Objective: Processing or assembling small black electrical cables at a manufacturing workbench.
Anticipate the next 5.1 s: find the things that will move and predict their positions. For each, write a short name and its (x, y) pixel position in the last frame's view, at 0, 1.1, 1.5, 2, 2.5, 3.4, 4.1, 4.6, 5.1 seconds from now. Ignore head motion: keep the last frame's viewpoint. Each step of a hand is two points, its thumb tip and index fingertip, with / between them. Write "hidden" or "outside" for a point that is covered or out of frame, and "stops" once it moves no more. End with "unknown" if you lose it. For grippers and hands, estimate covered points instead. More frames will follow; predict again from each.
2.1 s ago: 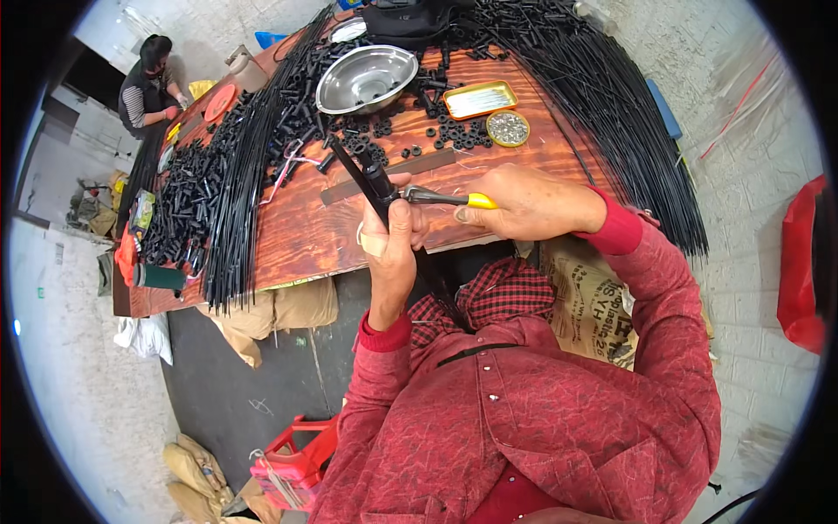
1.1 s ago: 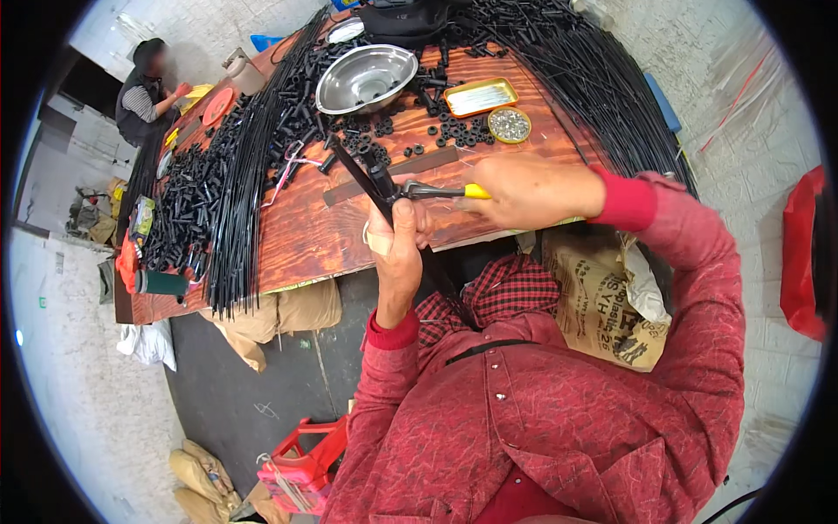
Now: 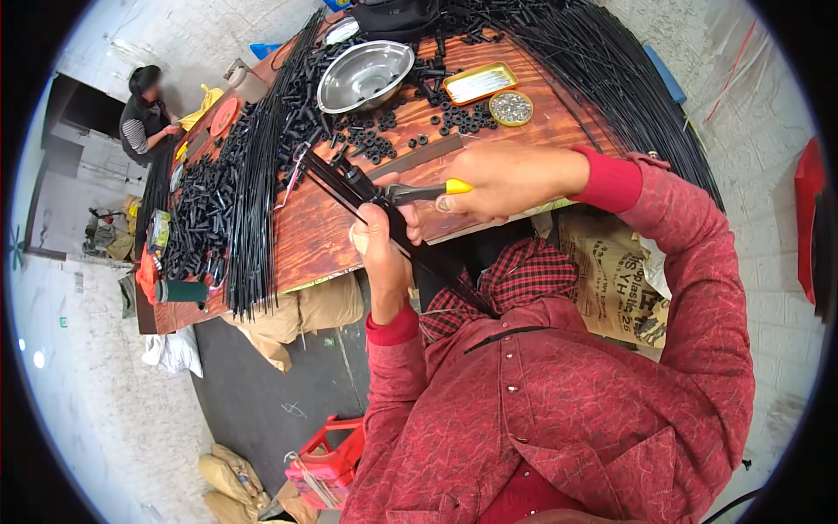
bundle of thin black rods: (406, 248) (414, 255) (416, 254) (420, 252) (418, 256) (419, 259) (407, 265) (404, 259) (407, 257)
yellow-handled pliers: (448, 190) (452, 210) (452, 211) (454, 213) (454, 216) (450, 223) (440, 234) (443, 226) (450, 221)
left hand: (361, 205)/(390, 176) (360, 216)/(383, 185) (358, 217)/(384, 185) (368, 217)/(386, 185) (364, 217)/(383, 184) (372, 227)/(377, 193) (353, 235)/(365, 196) (350, 234)/(366, 195) (366, 233)/(384, 196)
right hand: (450, 211)/(472, 208) (451, 224)/(472, 242) (454, 224)/(472, 238) (455, 226)/(475, 242) (453, 232)/(470, 249) (458, 238)/(488, 254) (446, 248)/(471, 262) (450, 241)/(470, 255) (453, 237)/(475, 248)

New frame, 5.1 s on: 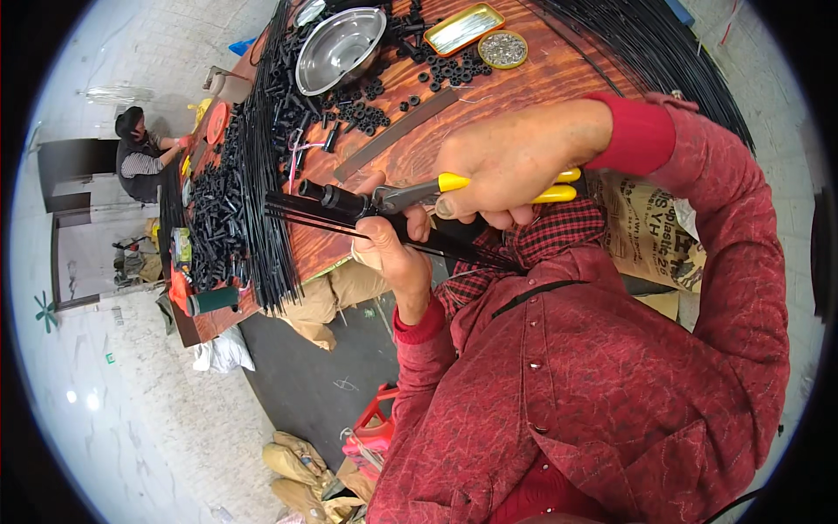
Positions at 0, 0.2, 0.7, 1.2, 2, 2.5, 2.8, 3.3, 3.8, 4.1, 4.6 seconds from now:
bundle of thin black rods: (409, 237) (415, 226) (419, 208) (409, 221) (396, 285) (305, 319) (303, 328) (488, 275) (521, 228) (496, 260) (489, 237)
yellow-handled pliers: (450, 190) (440, 170) (512, 108) stops
left hand: (357, 222)/(375, 174) (356, 203)/(362, 166) (403, 191)/(409, 179) (396, 204)/(408, 190) (380, 272)/(387, 254) (306, 321)/(323, 293) (290, 333)/(299, 307) (377, 282)/(392, 266) (510, 246)/(523, 237) (508, 272)/(518, 259) (502, 271)/(516, 276)
right hand: (451, 212)/(480, 218) (442, 191)/(469, 198) (508, 116)/(506, 94) (625, 504)/outside (672, 447)/(666, 466) (531, 235)/(521, 234) (522, 265)/(515, 263) (546, 305)/(493, 232) (494, 222)/(522, 244) (465, 274)/(506, 285) (448, 240)/(485, 257)

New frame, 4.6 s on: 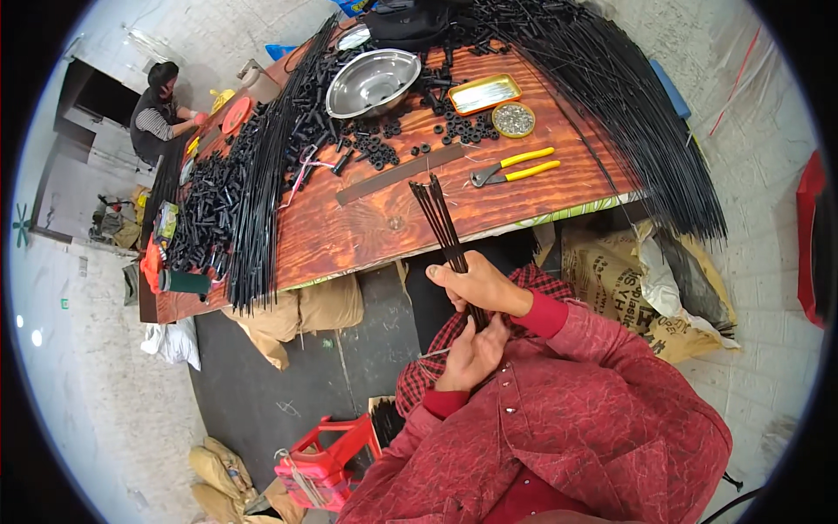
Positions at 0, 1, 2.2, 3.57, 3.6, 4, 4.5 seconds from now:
left hand: (470, 318)/(483, 324) (411, 192)/(415, 185) (399, 218)/(405, 200) (413, 234)/(395, 221) (412, 233)/(393, 221) (405, 229)/(390, 226) (403, 247)/(387, 238)
right hand: (429, 273)/(459, 295) (439, 282)/(436, 255) (433, 217)/(423, 211) (419, 227)/(409, 235) (419, 230)/(410, 236) (414, 229)/(407, 233) (416, 228)/(413, 245)

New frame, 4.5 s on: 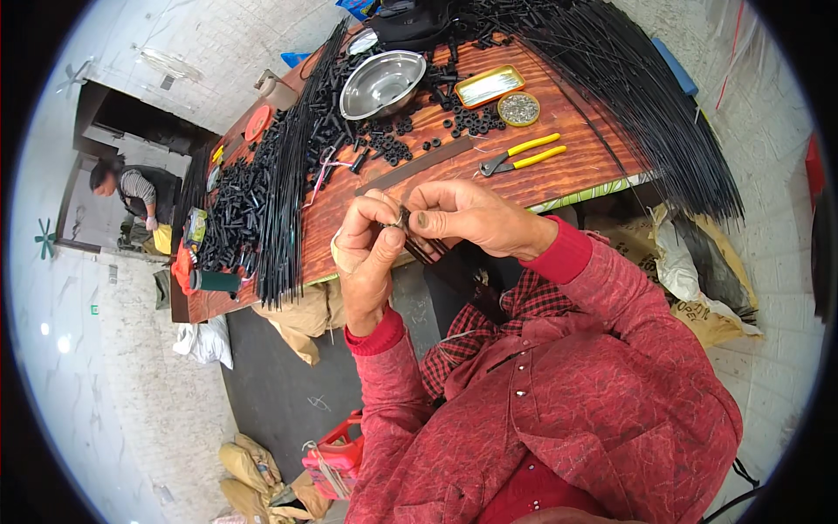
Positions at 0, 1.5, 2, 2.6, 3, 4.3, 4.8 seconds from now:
bundle of thin black rods: (452, 270) (449, 283) (448, 249) (456, 236) stops
stainless steel bowl: (382, 84) (382, 84) (382, 84) (382, 84) (382, 84) (384, 102) (383, 111)
left hand: (402, 233)/(390, 226) (401, 262)/(383, 258) (374, 211)/(373, 191) (428, 147)/(426, 141) (432, 148)/(428, 141) (392, 122)/(390, 111) (410, 128)/(409, 122)
right hand: (413, 215)/(414, 231) (416, 280)/(405, 257) (424, 234)/(420, 226) (442, 219)/(434, 209) (443, 213)/(435, 204) (451, 208)/(443, 198) (457, 210)/(457, 200)

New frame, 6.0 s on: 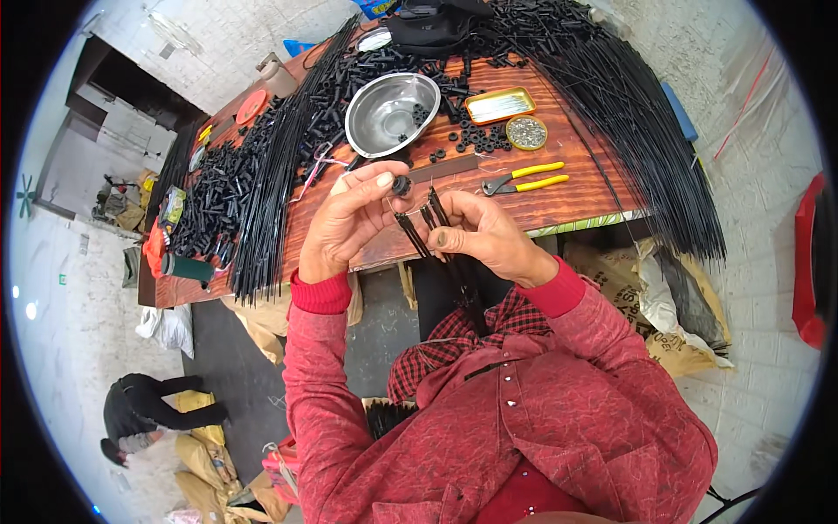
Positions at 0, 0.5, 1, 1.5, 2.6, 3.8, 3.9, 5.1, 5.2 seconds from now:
black notched plastic hub: (402, 186) (420, 199) (419, 191) (421, 193) (426, 198) (426, 194) (426, 194) (420, 209) (420, 211)
left hand: (385, 177)/(403, 167) (409, 187)/(426, 180) (404, 179)/(412, 175) (410, 180)/(411, 179) (413, 187)/(419, 190) (422, 216)/(422, 182) (422, 216)/(421, 183) (419, 230)/(415, 202) (420, 233)/(415, 205)

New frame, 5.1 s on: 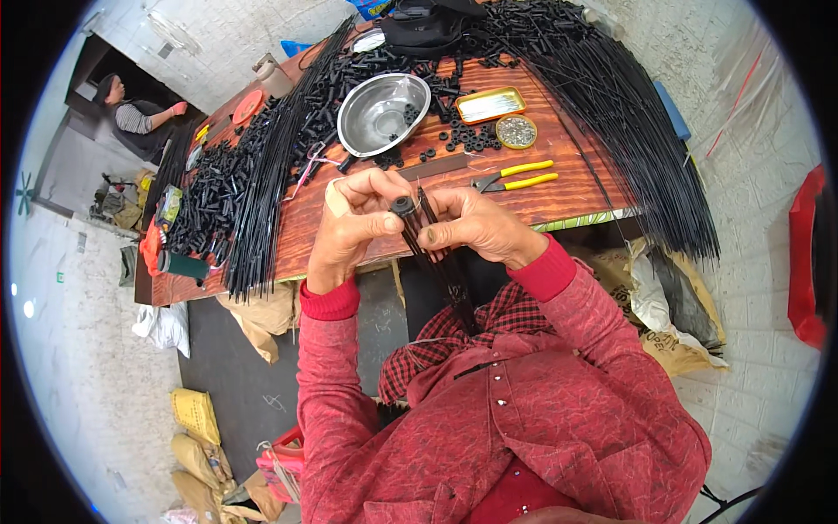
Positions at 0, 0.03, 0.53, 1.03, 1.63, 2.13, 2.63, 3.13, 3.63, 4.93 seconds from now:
bundle of thin black rods: (444, 272) (444, 272) (446, 272) (443, 272) (442, 270) (422, 268) (425, 262) (423, 263) (425, 266) (429, 261)
black notched plastic hub: (402, 206) (403, 208) (418, 196) (417, 196) (396, 193) (368, 195) (370, 190) (367, 190) (365, 197) (381, 190)
left hand: (401, 227)/(397, 199) (402, 229)/(398, 202) (412, 217)/(411, 186) (407, 209)/(412, 188) (392, 206)/(398, 169) (380, 209)/(371, 180) (376, 206)/(368, 175) (385, 204)/(374, 172) (377, 203)/(373, 175) (397, 200)/(397, 176)
right hand: (421, 235)/(419, 228) (422, 237)/(419, 230) (434, 224)/(423, 219) (432, 224)/(419, 216) (412, 226)/(408, 220) (383, 226)/(384, 214) (393, 215)/(403, 215) (388, 215)/(404, 216) (388, 226)/(406, 217) (418, 188)/(408, 197)

